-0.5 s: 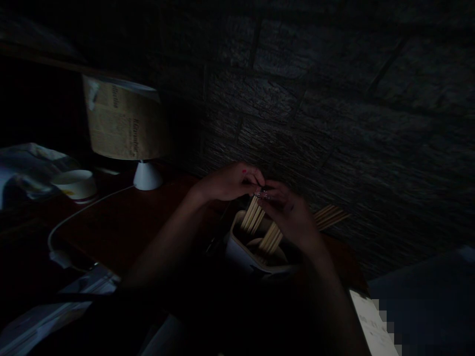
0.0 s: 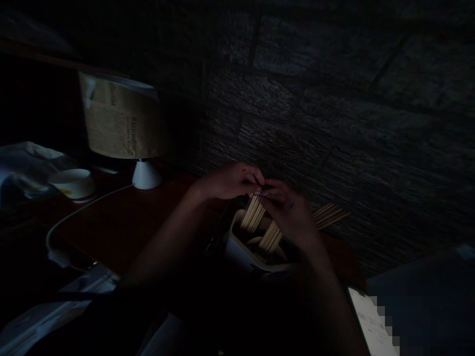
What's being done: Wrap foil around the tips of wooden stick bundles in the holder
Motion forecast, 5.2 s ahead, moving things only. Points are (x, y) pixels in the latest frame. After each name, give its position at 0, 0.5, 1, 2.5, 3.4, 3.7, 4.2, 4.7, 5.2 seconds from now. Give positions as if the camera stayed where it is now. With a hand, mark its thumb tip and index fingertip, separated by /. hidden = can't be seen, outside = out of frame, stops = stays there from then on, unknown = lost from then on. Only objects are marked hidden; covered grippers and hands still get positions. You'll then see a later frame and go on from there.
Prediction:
left hand: (261, 192)/(265, 190) (257, 197)/(263, 188) (260, 194)/(265, 191) (262, 196)/(269, 187) (265, 202)/(271, 191) stops
right hand: (260, 198)/(262, 183) (260, 198)/(263, 183) (260, 198)/(263, 183) (265, 203)/(269, 182) (267, 205)/(271, 184) stops

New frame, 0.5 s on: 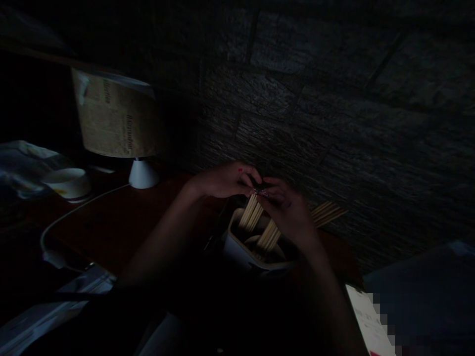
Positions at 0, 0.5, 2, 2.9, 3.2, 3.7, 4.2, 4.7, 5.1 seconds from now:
left hand: (255, 195)/(261, 187) (259, 192)/(263, 189) (260, 195)/(267, 185) (263, 200)/(269, 189) stops
right hand: (258, 197)/(261, 181) (259, 197)/(261, 181) (263, 202)/(267, 181) stops

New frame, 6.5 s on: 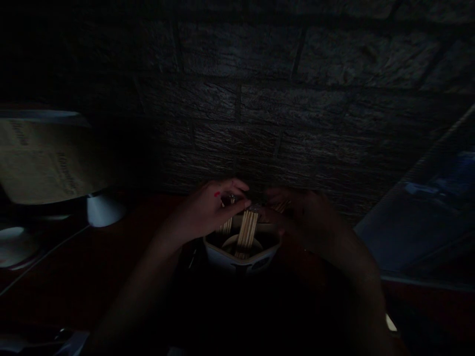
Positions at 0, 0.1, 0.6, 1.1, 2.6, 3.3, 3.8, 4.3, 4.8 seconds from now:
left hand: (249, 202)/(251, 194) (240, 195)/(240, 195) (188, 304)/(189, 306) (201, 263)/(197, 284) (243, 228)/(239, 210) (242, 227)/(244, 220) (244, 229)/(245, 219) stops
right hand: (263, 210)/(259, 200) (265, 205)/(262, 198) (299, 295)/(307, 323) (293, 300)/(303, 328) (249, 225)/(247, 213) (250, 226)/(247, 217) (252, 229)/(249, 220) stops

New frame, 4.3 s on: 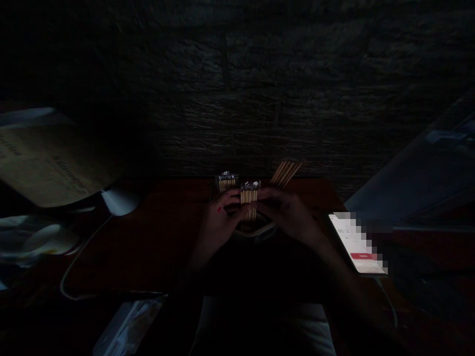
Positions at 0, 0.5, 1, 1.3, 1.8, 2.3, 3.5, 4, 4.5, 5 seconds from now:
left hand: (250, 206)/(246, 194) (249, 205)/(246, 195) (250, 206)/(244, 192) (249, 206)/(244, 192) (248, 206)/(243, 193) (249, 207)/(241, 191) (243, 202)/(242, 195) (241, 202)/(243, 199) (244, 204)/(245, 201) (246, 204)/(246, 200)

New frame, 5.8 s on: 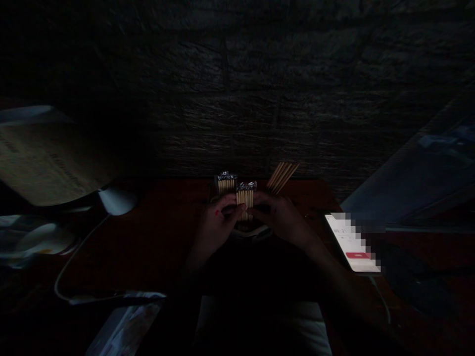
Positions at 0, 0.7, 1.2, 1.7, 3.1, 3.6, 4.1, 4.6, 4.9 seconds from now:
brown wooden chopstick bundle: (281, 177) (281, 177) (281, 177) (281, 177) (281, 177) (281, 177) (281, 177) (258, 174) (252, 167)
left hand: (246, 206)/(245, 201) (247, 206)/(244, 198) (246, 205)/(244, 199) (247, 206)/(244, 198) (240, 210)/(240, 199) (219, 218)/(220, 211) (215, 207)/(216, 202) (238, 159)/(237, 150) (246, 168)/(251, 164)
right hand: (250, 210)/(242, 205) (250, 212)/(244, 204) (251, 210)/(242, 201) (251, 211)/(243, 204) (251, 213)/(245, 201) (262, 218)/(256, 208) (276, 204)/(278, 199) (255, 185)/(246, 179) (250, 184)/(243, 186)

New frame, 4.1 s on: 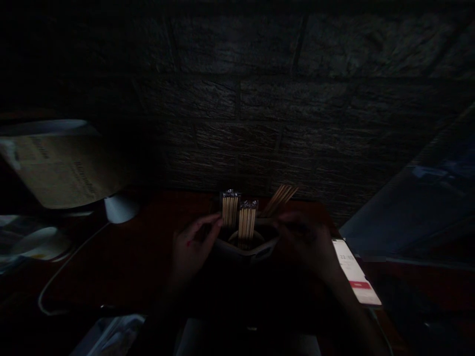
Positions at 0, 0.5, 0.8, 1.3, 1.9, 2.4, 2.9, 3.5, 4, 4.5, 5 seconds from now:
brown wooden chopstick bundle: (279, 200) (262, 195) (257, 189) stops
left hand: (219, 223)/(220, 217) (244, 180)/(244, 171) (251, 188)/(256, 184) (250, 195)/(252, 192) (253, 190)/(257, 185) (257, 190)/(260, 186) (255, 193)/(254, 198) stops
right hand: (277, 224)/(279, 219) (258, 204)/(249, 198) (253, 203)/(247, 204) (252, 207)/(244, 202) (254, 204)/(244, 196) (256, 200)/(248, 194) (254, 208)/(244, 201) (254, 210)/(244, 205) (255, 204)/(246, 201) stops

